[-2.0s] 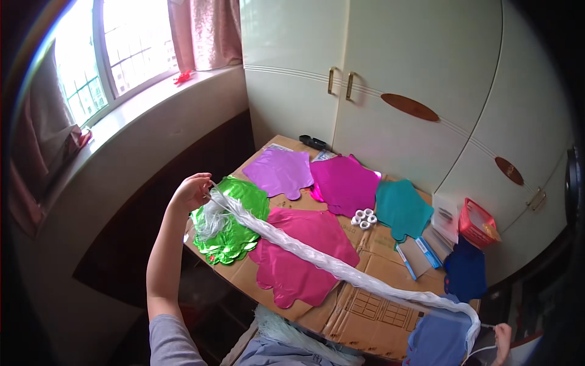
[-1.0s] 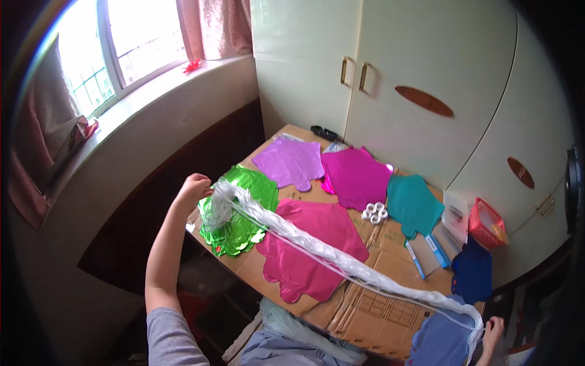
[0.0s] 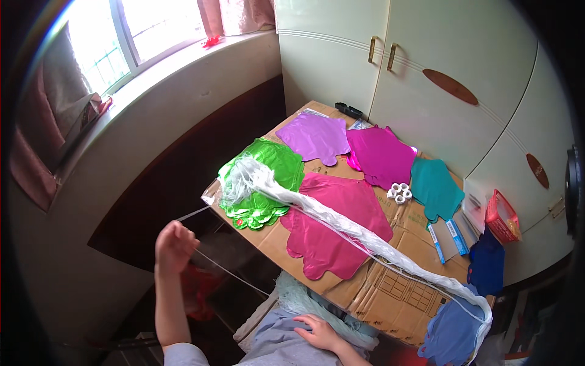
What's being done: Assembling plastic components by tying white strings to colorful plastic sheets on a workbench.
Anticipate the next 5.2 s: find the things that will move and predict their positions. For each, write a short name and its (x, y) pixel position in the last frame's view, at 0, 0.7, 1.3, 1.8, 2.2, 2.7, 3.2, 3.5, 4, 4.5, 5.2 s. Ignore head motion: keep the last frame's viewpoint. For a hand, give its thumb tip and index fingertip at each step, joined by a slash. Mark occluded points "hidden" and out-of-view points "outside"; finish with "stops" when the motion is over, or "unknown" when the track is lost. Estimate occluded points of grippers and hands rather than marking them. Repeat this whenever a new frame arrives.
long bundle of white strings: (347, 227) (347, 227) (332, 225) stops
single white string: (197, 250) (242, 254) (236, 226) (241, 210) (188, 170) (118, 164) (154, 232) (248, 242) (278, 277) (259, 275) (245, 264)
left hand: (172, 225)/(180, 236) (240, 249)/(243, 252) (225, 226)/(232, 221) (239, 213)/(244, 207) (163, 165)/(175, 166) (28, 131)/(30, 122) (133, 206)/(142, 203) (241, 249)/(248, 246) (268, 286)/(275, 288) (249, 278)/(261, 277) (232, 261)/(240, 260)
right hand: (296, 331)/(294, 321) (239, 269)/(234, 236) (244, 232)/(242, 238) (246, 221)/(248, 224) (254, 208)/(252, 209) (254, 207)/(254, 207) (259, 232)/(253, 221) (253, 281)/(240, 272) (282, 273)/(281, 275) (267, 277)/(269, 274) (258, 281)/(259, 280)

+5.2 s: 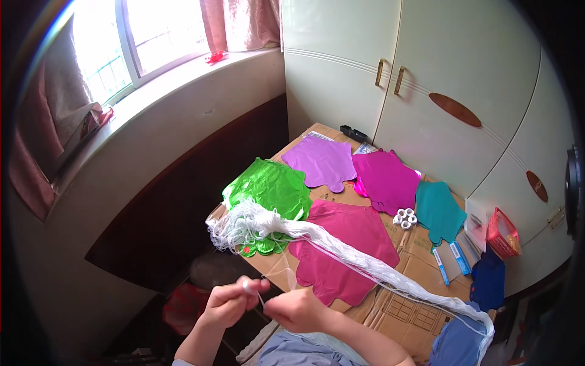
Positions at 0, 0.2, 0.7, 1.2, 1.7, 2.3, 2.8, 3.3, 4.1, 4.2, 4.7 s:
long bundle of white strings: (346, 252) (346, 252) (349, 253) (347, 252) (360, 260) (361, 260) (359, 261) (396, 288) (372, 269) (362, 259) (367, 267)
single white string: (259, 296) (262, 298) (223, 246) (138, 263) (284, 208) (331, 178) (329, 177) (384, 110) (387, 141) (337, 130) (370, 97)
left hand: (246, 294)/(255, 293) (251, 311)/(262, 309) (210, 247)/(219, 240) unknown
right hand: (271, 311)/(272, 310) (270, 292)/(272, 289) (265, 243)/(261, 242) (267, 239)/(261, 238) (344, 156)/(339, 164) (348, 163)/(344, 172) (353, 144)/(347, 156) (463, 78)/(461, 90) (475, 126)/(468, 124) (431, 122)/(423, 121) (504, 51)/(500, 52)

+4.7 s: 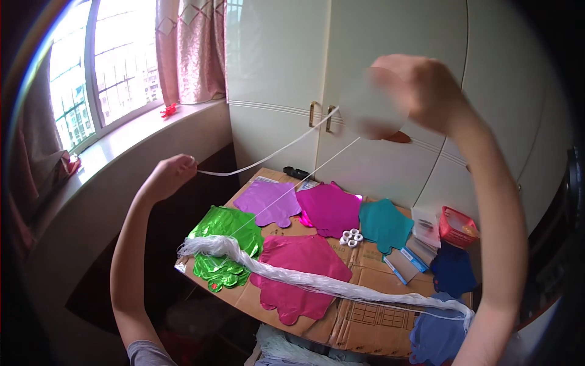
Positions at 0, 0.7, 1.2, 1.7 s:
single white string: (288, 145) (455, 228) (405, 231) (388, 231)
left hand: (194, 174)/(192, 170) (343, 239)/(346, 245) (337, 204)/(339, 202) (339, 206)/(342, 193)
right hand: (389, 81)/(388, 82) (510, 217)/(507, 218) (467, 259)/(465, 264) (445, 271)/(444, 275)

